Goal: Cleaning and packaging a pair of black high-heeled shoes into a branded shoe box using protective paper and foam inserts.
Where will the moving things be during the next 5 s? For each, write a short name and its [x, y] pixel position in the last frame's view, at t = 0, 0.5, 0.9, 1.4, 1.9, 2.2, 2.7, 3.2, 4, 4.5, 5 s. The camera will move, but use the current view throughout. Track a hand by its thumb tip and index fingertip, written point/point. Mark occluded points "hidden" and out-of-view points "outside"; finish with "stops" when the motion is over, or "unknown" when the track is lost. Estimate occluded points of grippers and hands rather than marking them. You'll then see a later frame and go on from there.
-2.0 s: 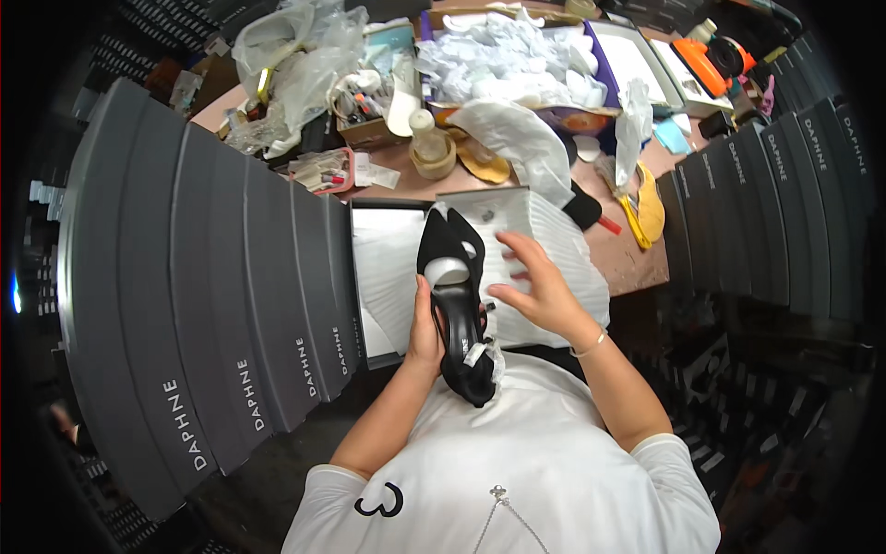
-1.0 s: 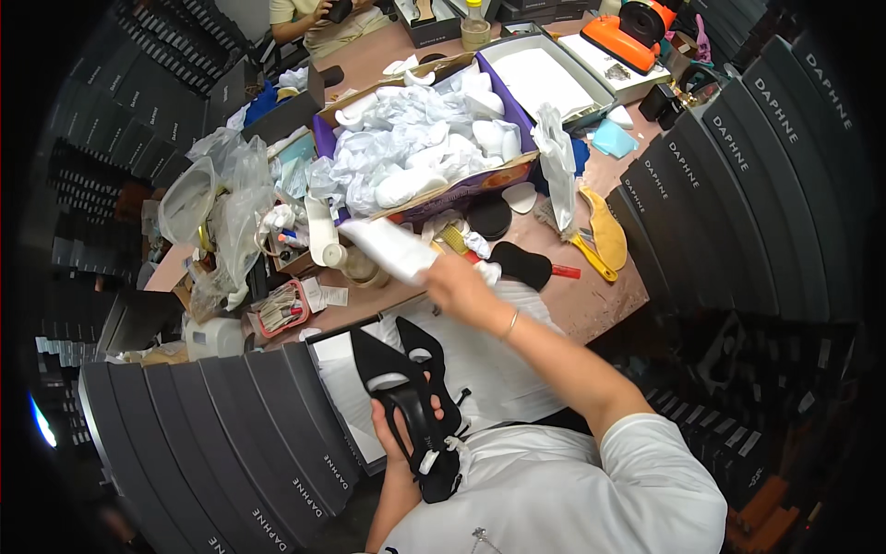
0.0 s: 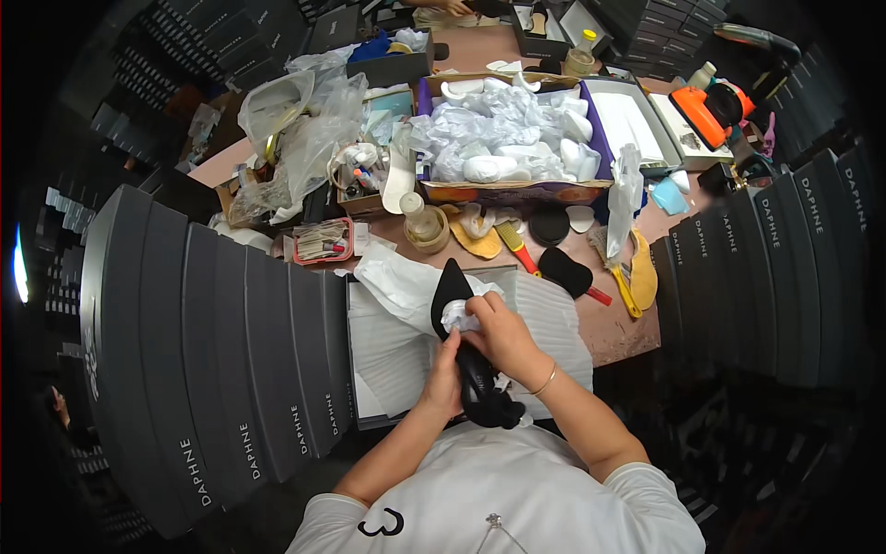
black pointed high-heeled shoe: [468, 346] [479, 381] [499, 374] [496, 341] [468, 343] [477, 342] [468, 386] [469, 377] [500, 386] [491, 364] [460, 343]
crumpled white tissue wad: [458, 317] [476, 346] [504, 345] [497, 311] [462, 312] [481, 310] hidden hidden hidden hidden hidden
yellow brush with red handle: [516, 247] [516, 247] [516, 247] [516, 247] [529, 242] [582, 267] [501, 376] [476, 347] [568, 288] [477, 418] [461, 397]
thin black ankle strap with buckle: [507, 395] [509, 419] [511, 421] [505, 399] [459, 401] [450, 388] [410, 425] hidden hidden hidden hidden
left hand: [444, 329]/[479, 329] [465, 354]/[488, 356] [492, 365]/[516, 374] [483, 335]/[513, 346] [467, 339]/[500, 337] [473, 334]/[496, 349] [479, 381]/[485, 390] [477, 386]/[465, 342] [412, 381]/[473, 379] [456, 351]/[480, 360] [416, 321]/[463, 322]
right hand: [466, 340]/[471, 317] [475, 339]/[484, 315] [508, 350]/[511, 306] [547, 251]/[547, 238] [537, 259]/[540, 239] [588, 270]/[590, 259] [582, 316]/[571, 297] [538, 314]/[533, 298] [568, 294]/[545, 294] [535, 380]/[524, 364] [487, 425]/[475, 400]

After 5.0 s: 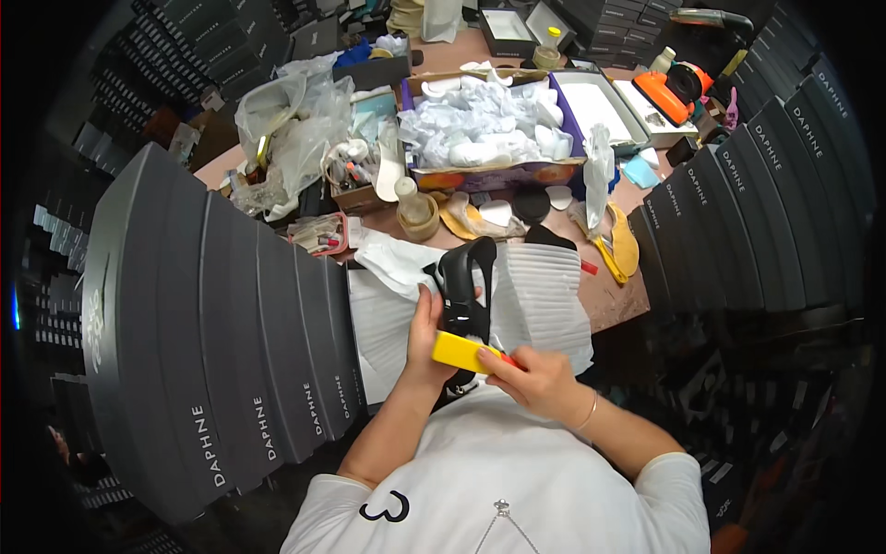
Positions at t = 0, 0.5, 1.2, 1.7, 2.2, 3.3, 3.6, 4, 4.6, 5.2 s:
black pointed high-heeled shoe: [465, 305] [426, 282] [489, 341] [477, 337] [475, 368] [406, 314] [398, 314] stops
black pointed high-heeled shoe: [457, 336] [457, 336] [457, 336] [457, 336] [457, 336] [457, 336] [476, 326] [472, 329] [485, 329] [476, 315]
yellow brush with red handle: [473, 355] [549, 356] [585, 245] [567, 250] [542, 353] [439, 369] [447, 370] [499, 334] [530, 274] [581, 227]
thin black ankle strap with buckle: hidden hidden hidden hidden hidden hidden [472, 410] [415, 404] hidden hidden
left hand: [421, 290]/[465, 287] [447, 300]/[445, 277] [488, 385]/[487, 377] [474, 379]/[474, 372] [477, 409]/[477, 402] [399, 339]/[403, 332] [446, 349]/[471, 349] [461, 338]/[478, 341] [478, 341]/[464, 302] [470, 327]/[461, 292]
right hand: [500, 384]/[487, 356] [554, 377]/[550, 350] [562, 314]/[552, 295] [567, 277]/[562, 256] [551, 373]/[540, 344] [459, 373]/[459, 366] [476, 381]/[471, 368] [539, 345]/[530, 313] [568, 277]/[563, 262] [566, 250]/[572, 230]

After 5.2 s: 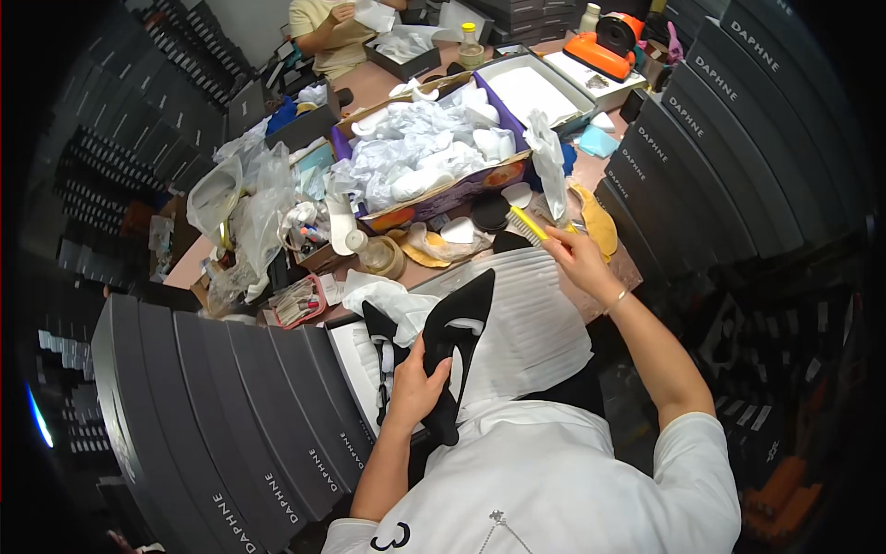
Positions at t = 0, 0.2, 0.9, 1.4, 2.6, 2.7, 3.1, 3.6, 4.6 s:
black pointed high-heeled shoe: [450, 349] [463, 344] [453, 358] [447, 349] [424, 320] [418, 313] [425, 305] [451, 335] [458, 338]
yellow brush with red handle: [534, 230] [482, 261] [496, 247] [493, 262] [487, 407] [496, 374] [538, 346] [481, 314] [492, 333]
thin black ankle strap with buckle: hidden hidden [462, 440] hidden hidden hidden [460, 344] [473, 353] [487, 374]
left hand: [449, 360]/[432, 328] [458, 354]/[441, 321] [423, 359]/[456, 353] [449, 380]/[424, 344] [408, 318]/[389, 300] [406, 314]/[386, 303] [395, 306]/[410, 296] [437, 348]/[449, 335] [489, 383]/[472, 372]
right hand: [527, 257]/[529, 234] [490, 277]/[485, 278] [508, 257]/[495, 256] [517, 285]/[509, 256] [509, 407]/[494, 388] [510, 397]/[502, 373] [526, 382]/[528, 342] [466, 355]/[470, 343] [492, 362]/[482, 349]

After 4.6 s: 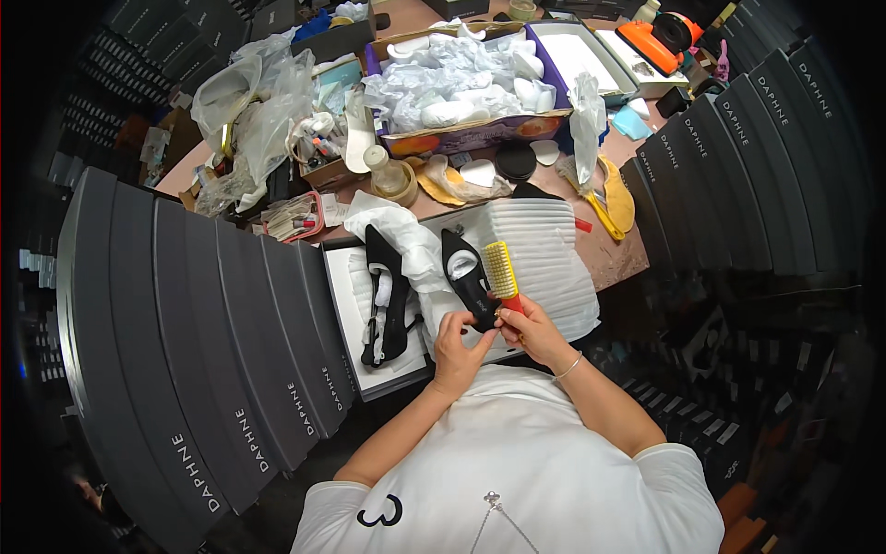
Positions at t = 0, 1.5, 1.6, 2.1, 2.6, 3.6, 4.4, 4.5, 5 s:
black pointed high-heeled shoe: [468, 280] [465, 303] [459, 307] [449, 327] stops
yellow brush with red handle: [505, 281] [517, 270] [510, 267] [498, 266] [442, 301] [401, 290] [416, 297] [414, 300] [407, 298]
thin black ankle strap with buckle: [375, 332] [375, 332] [375, 332] [367, 335] [422, 336] [398, 344] [409, 343] [411, 345] [407, 337]
thin black ankle strap with buckle: [491, 324] [511, 308] [505, 306] [481, 300] hidden hidden hidden hidden hidden
left hand: [491, 334]/[476, 319] [467, 316]/[467, 309] [468, 326]/[467, 316] [386, 365]/[379, 350] [408, 325]/[411, 315] [398, 343]/[399, 331] [410, 347]/[414, 333] stops
right hand: [501, 311]/[491, 296] [522, 301]/[513, 298] [517, 298]/[509, 296] [498, 303]/[492, 297] [446, 342]/[443, 314] [405, 326]/[411, 324] [421, 328]/[429, 331] [421, 330]/[429, 332] [417, 321]/[428, 329]

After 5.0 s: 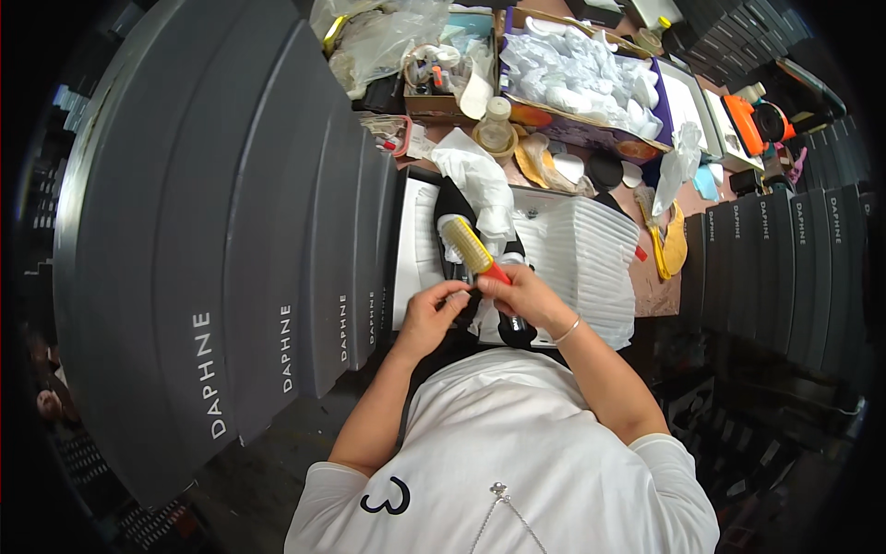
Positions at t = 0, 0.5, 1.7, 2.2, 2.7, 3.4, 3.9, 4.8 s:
yellow brush with red handle: [475, 253] [541, 246] [598, 228] [585, 236] stops
thin black ankle strap with buckle: [468, 291] hidden hidden [448, 297] [453, 287] [465, 296] [466, 300] [471, 305]
thin black ankle strap with buckle: hidden [516, 271] [514, 289] [585, 248] hidden hidden hidden hidden
left hand: [463, 296]/[466, 287] [484, 303]/[484, 270] [502, 302]/[500, 269] [424, 305]/[424, 279] [440, 298]/[435, 287] [461, 301]/[464, 288] [451, 303]/[452, 295] [465, 309]/[469, 296]
right hand: [481, 279]/[486, 291] [538, 262]/[522, 264] [583, 233]/[587, 211] [631, 240]/[616, 248] [473, 292]/[476, 282] [471, 305]/[474, 298] [478, 302]/[480, 302] [480, 301]/[478, 312]

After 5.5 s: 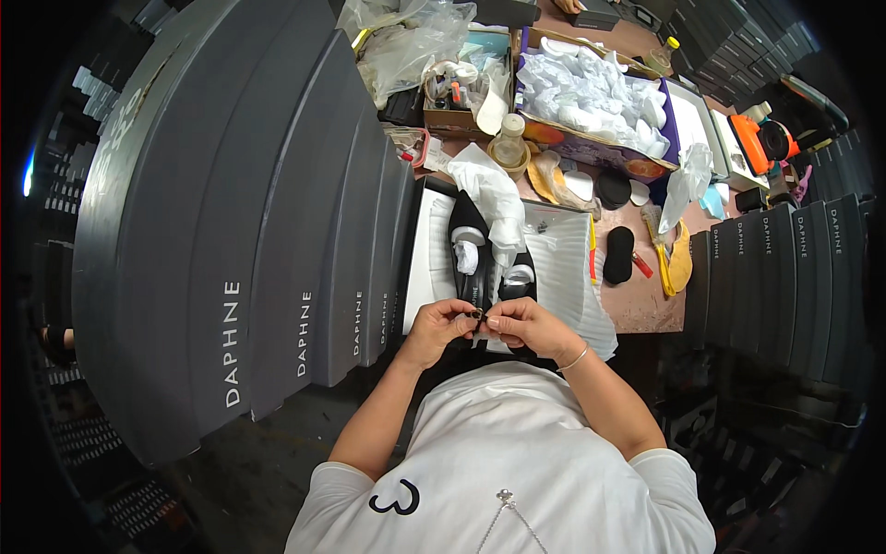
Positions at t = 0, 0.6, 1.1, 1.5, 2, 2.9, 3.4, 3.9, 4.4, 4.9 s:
thin black ankle strap with buckle: [480, 317] [502, 309] [546, 291] [570, 290] [561, 267] hidden hidden hidden [587, 313] [587, 313]
left hand: [474, 318]/[475, 310] [434, 308]/[431, 289] [453, 335]/[445, 310] [484, 331]/[482, 312] [481, 333]/[473, 324] [459, 329]/[451, 336] [469, 347]/[467, 339] [522, 283]/[522, 246] [508, 317]/[516, 303] [514, 356]/[517, 335]
right hand: [491, 319]/[485, 331] [526, 295]/[517, 303] [561, 279]/[553, 286] [595, 245]/[586, 251] [562, 262]/[560, 259] [515, 312]/[515, 303] [501, 327]/[503, 323] [527, 264]/[520, 255] [580, 302]/[577, 292] [534, 360]/[538, 355]

